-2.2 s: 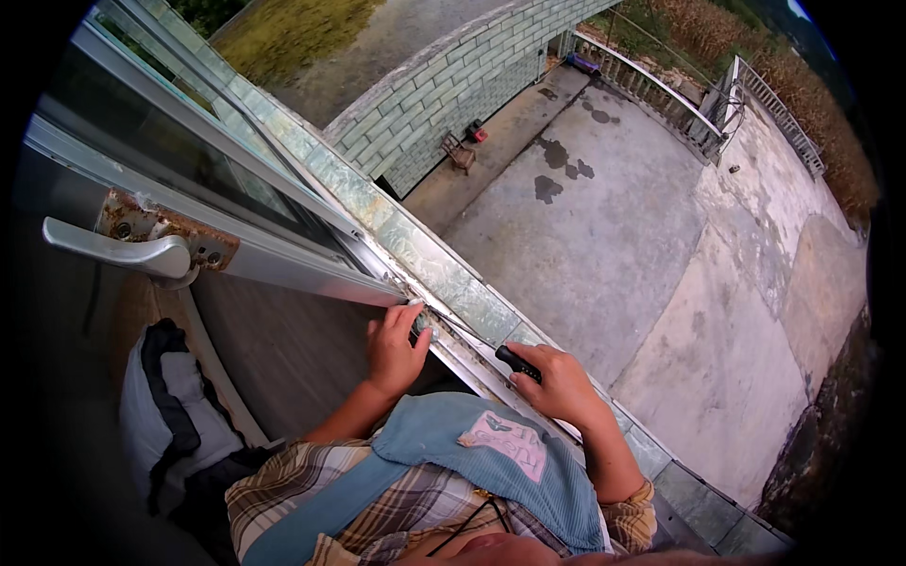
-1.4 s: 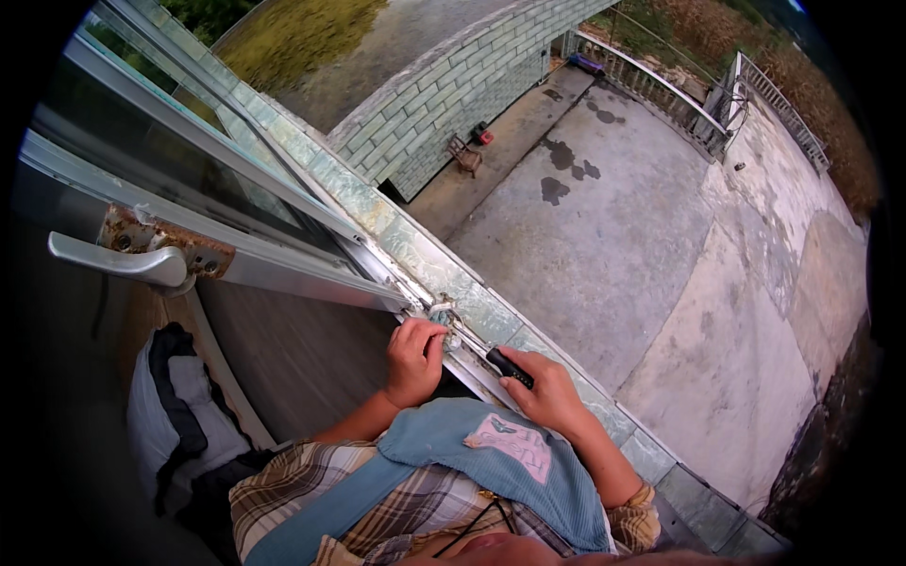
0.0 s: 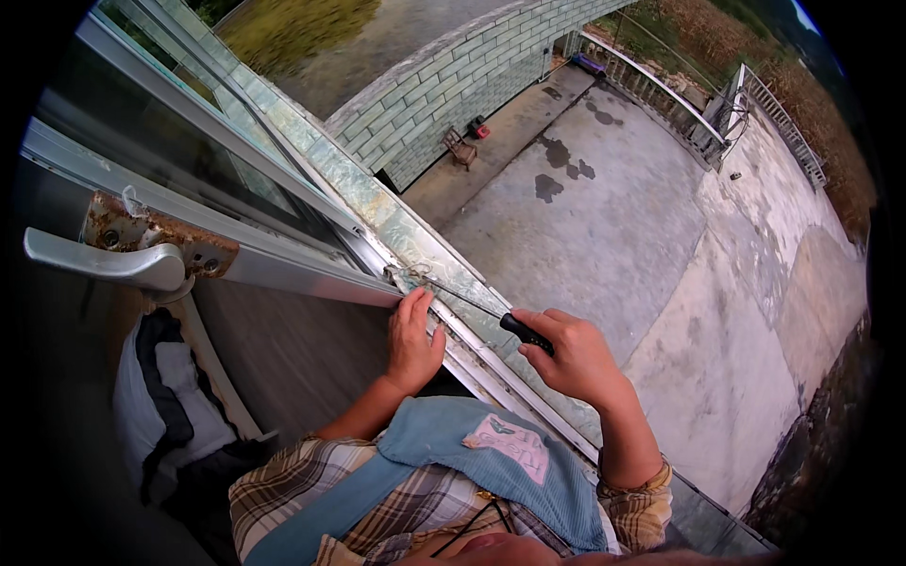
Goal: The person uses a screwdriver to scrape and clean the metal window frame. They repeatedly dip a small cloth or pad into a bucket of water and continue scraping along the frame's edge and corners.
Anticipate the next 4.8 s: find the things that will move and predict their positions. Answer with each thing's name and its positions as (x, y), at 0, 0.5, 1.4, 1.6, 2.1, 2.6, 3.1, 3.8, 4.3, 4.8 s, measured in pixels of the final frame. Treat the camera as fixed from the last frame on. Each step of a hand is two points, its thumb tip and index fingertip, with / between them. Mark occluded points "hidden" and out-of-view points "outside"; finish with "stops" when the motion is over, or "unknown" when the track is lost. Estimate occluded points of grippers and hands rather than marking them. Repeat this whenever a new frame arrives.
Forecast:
black-handled screwdriver with yellow cap: (505, 321) (456, 307) (484, 356) (456, 329) (495, 359) (481, 346) (508, 364) (572, 416) (537, 397) (497, 375)
small dirty grey-green cloth: (406, 279) (410, 278) (441, 311) (421, 292) (442, 314) (447, 311) (453, 321) (487, 347) (474, 340) (457, 329)
left hand: (440, 330)/(430, 293) (435, 331)/(428, 298) (461, 357)/(482, 335) (440, 332)/(458, 308) (465, 360)/(487, 339) (445, 328)/(446, 314) (465, 340)/(471, 330) (474, 353)/(484, 330) (471, 351)/(474, 329) (459, 339)/(455, 328)
right hand: (525, 351)/(517, 317) (470, 329)/(460, 298) (506, 389)/(491, 347) (477, 360)/(465, 322) (512, 387)/(503, 350) (495, 378)/(490, 328) (543, 359)/(528, 357) (625, 414)/(616, 408) (581, 394)/(573, 391) (521, 382)/(509, 379)

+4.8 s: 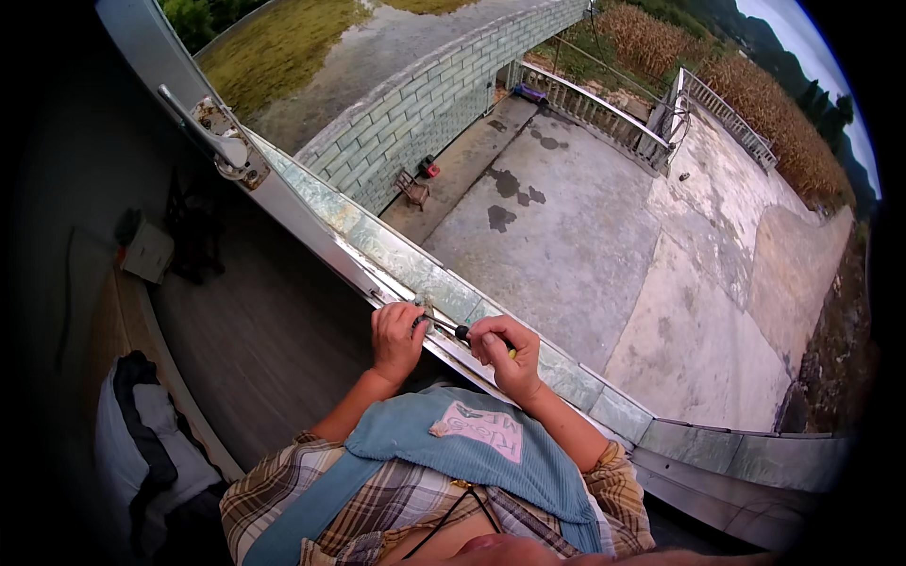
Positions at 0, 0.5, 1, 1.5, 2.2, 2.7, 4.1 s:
black-handled screwdriver with yellow cap: (462, 333) (516, 363) (552, 369) (485, 344) (453, 318) (445, 306) (475, 334)
small dirty grey-green cloth: (422, 314) (463, 341) (457, 341) (416, 310) (414, 309) (404, 307) (441, 322)
left hand: (425, 324)/(421, 313) (462, 347)/(459, 344) (456, 349)/(454, 336) (411, 315)/(411, 311) (401, 311)/(398, 305) (396, 311)/(396, 301) (427, 326)/(426, 328)
right hand: (484, 336)/(473, 334) (550, 360)/(539, 360) (597, 360)/(588, 357) (521, 343)/(513, 339) (468, 315)/(455, 313) (434, 296)/(427, 292) (500, 335)/(486, 339)

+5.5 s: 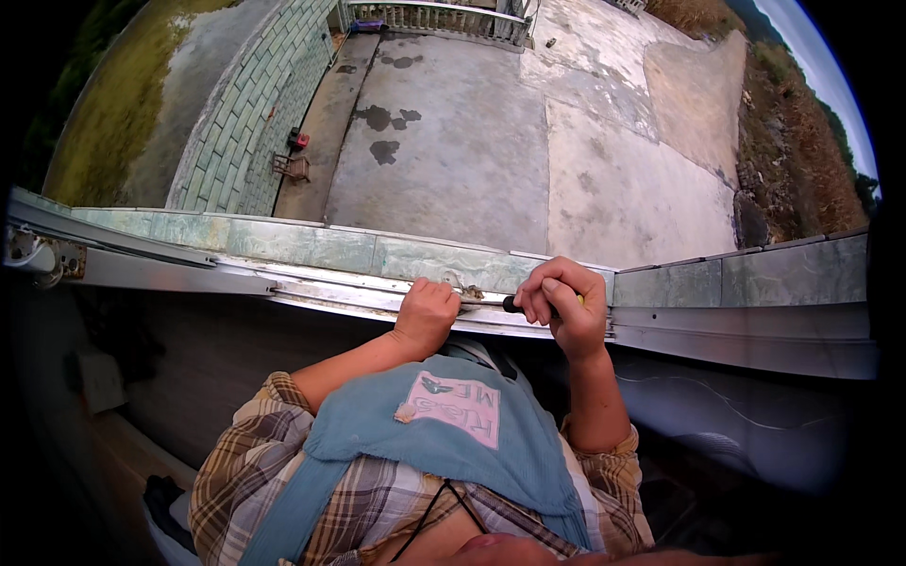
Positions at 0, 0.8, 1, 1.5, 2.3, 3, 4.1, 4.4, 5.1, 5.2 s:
black-handled screwdriver with yellow cap: (510, 303) (589, 322) (602, 324) (617, 336) (631, 380) (465, 349) (511, 334) (523, 330) (546, 335) (543, 333)
small dirty grey-green cloth: (464, 291) (534, 306) (545, 309) (540, 306) (540, 309) (555, 311) (587, 314) (593, 314) stops
left hand: (450, 309)/(449, 311) (513, 314)/(515, 314) (525, 313)/(527, 313) (527, 315)/(525, 310) (508, 320)/(522, 304) (539, 316)/(539, 311) (572, 316)/(575, 312) (577, 316)/(582, 313) stops
right hand: (547, 281)/(529, 290) (622, 301)/(606, 307) (635, 303)/(621, 300) (664, 337)/(656, 294) (627, 364)/(649, 330) (460, 334)/(469, 323) (508, 324)/(521, 316) (521, 319)/(534, 314) (543, 313)/(555, 306) (541, 313)/(553, 306)

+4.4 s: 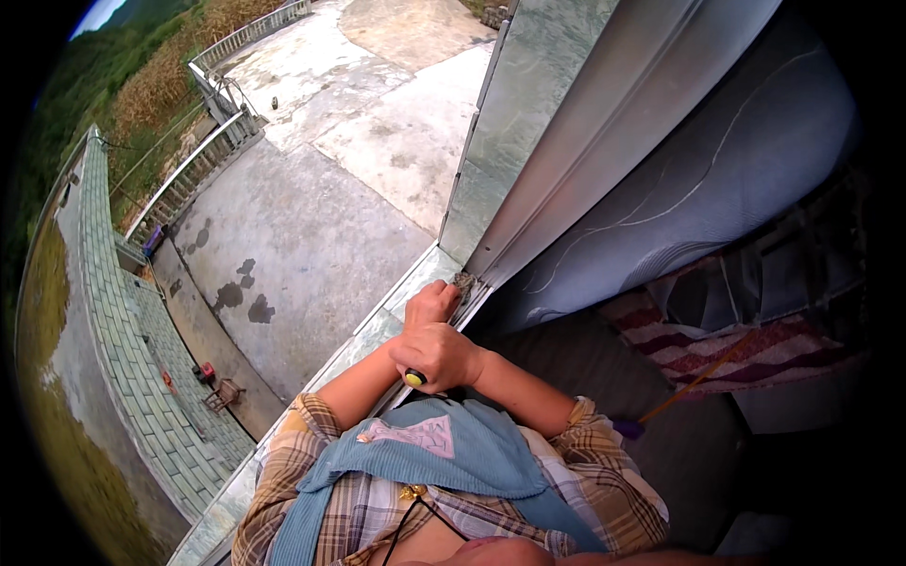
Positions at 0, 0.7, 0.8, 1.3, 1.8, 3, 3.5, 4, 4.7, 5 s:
right hand: (406, 371)/(407, 360) (407, 356)/(405, 346) (407, 357)/(405, 346) (400, 349)/(406, 336) (388, 384)/(390, 366) (403, 360)/(408, 350) (409, 368)/(407, 353) (399, 362)/(402, 349) stops

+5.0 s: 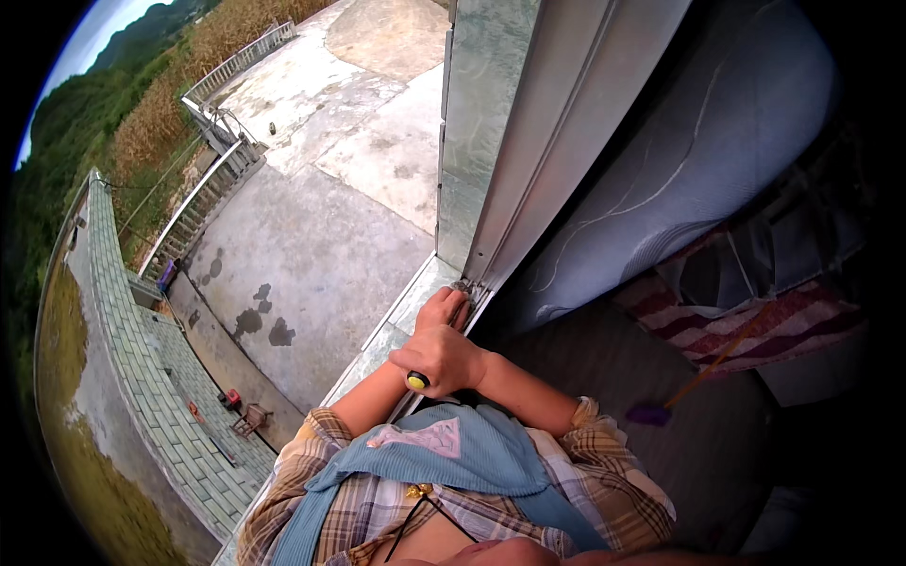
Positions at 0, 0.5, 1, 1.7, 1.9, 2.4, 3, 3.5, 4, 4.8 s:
black-handled screwdriver with yellow cap: (418, 381) (422, 376) (414, 385) (432, 415) (425, 414) (430, 413) (441, 393) (445, 406) (446, 381) (498, 332)
small dirty grey-green cloth: (464, 290) (460, 290) (459, 291) (444, 309) (446, 311) (446, 311) (451, 303) (457, 301) (463, 291) hidden
left hand: (465, 305)/(465, 300) (467, 306)/(466, 300) (463, 312)/(460, 309) (448, 335)/(444, 319) (445, 334)/(442, 318) (443, 335)/(444, 318) (457, 325)/(454, 310) (460, 314)/(456, 303) (467, 308)/(466, 297) (491, 296)/(486, 289)
right hand: (409, 377)/(412, 362) (411, 374)/(415, 361) (407, 384)/(410, 371) (413, 406)/(399, 390) (413, 408)/(403, 397) (412, 405)/(400, 390) (420, 382)/(417, 371) (421, 387)/(426, 381) (422, 368)/(419, 358) (469, 333)/(469, 319)

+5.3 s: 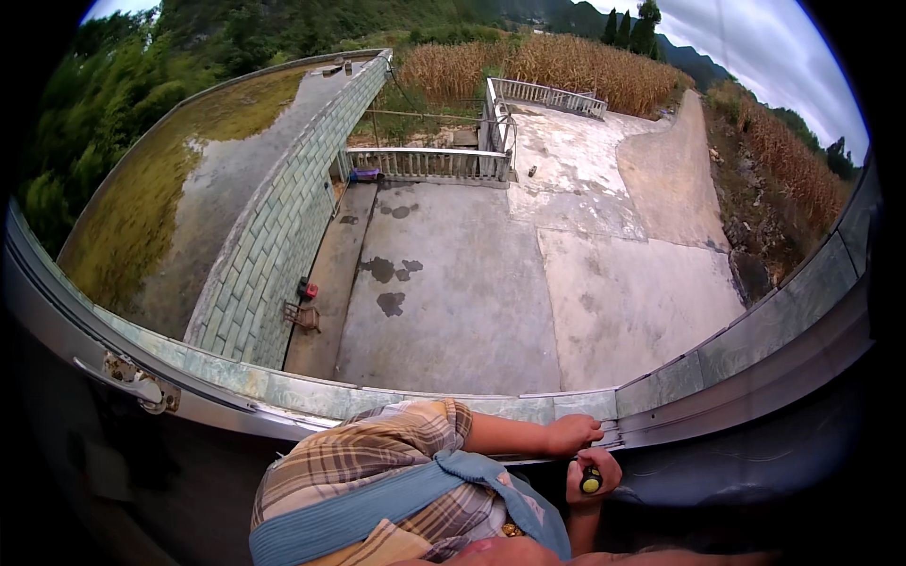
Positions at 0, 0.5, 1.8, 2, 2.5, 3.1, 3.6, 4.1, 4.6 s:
black-handled screwdriver with yellow cap: (590, 478) (623, 474) (576, 475) (569, 477) (593, 463) (588, 473) (642, 446) (630, 408) (625, 394)
left hand: (586, 449)/(588, 441) (607, 442)/(609, 436) (584, 449)/(587, 439) (573, 450)/(576, 440) (594, 448)/(594, 438) (569, 447)/(572, 438) (559, 442)/(561, 439) (564, 447)/(559, 441) (556, 448)/(555, 444)
right hand: (574, 464)/(582, 456) (608, 458)/(617, 453) (559, 459)/(568, 450) (549, 462)/(558, 454) (574, 449)/(583, 442) (567, 460)/(577, 450) (635, 429)/(642, 420) (662, 371)/(650, 366) (656, 350)/(639, 359)

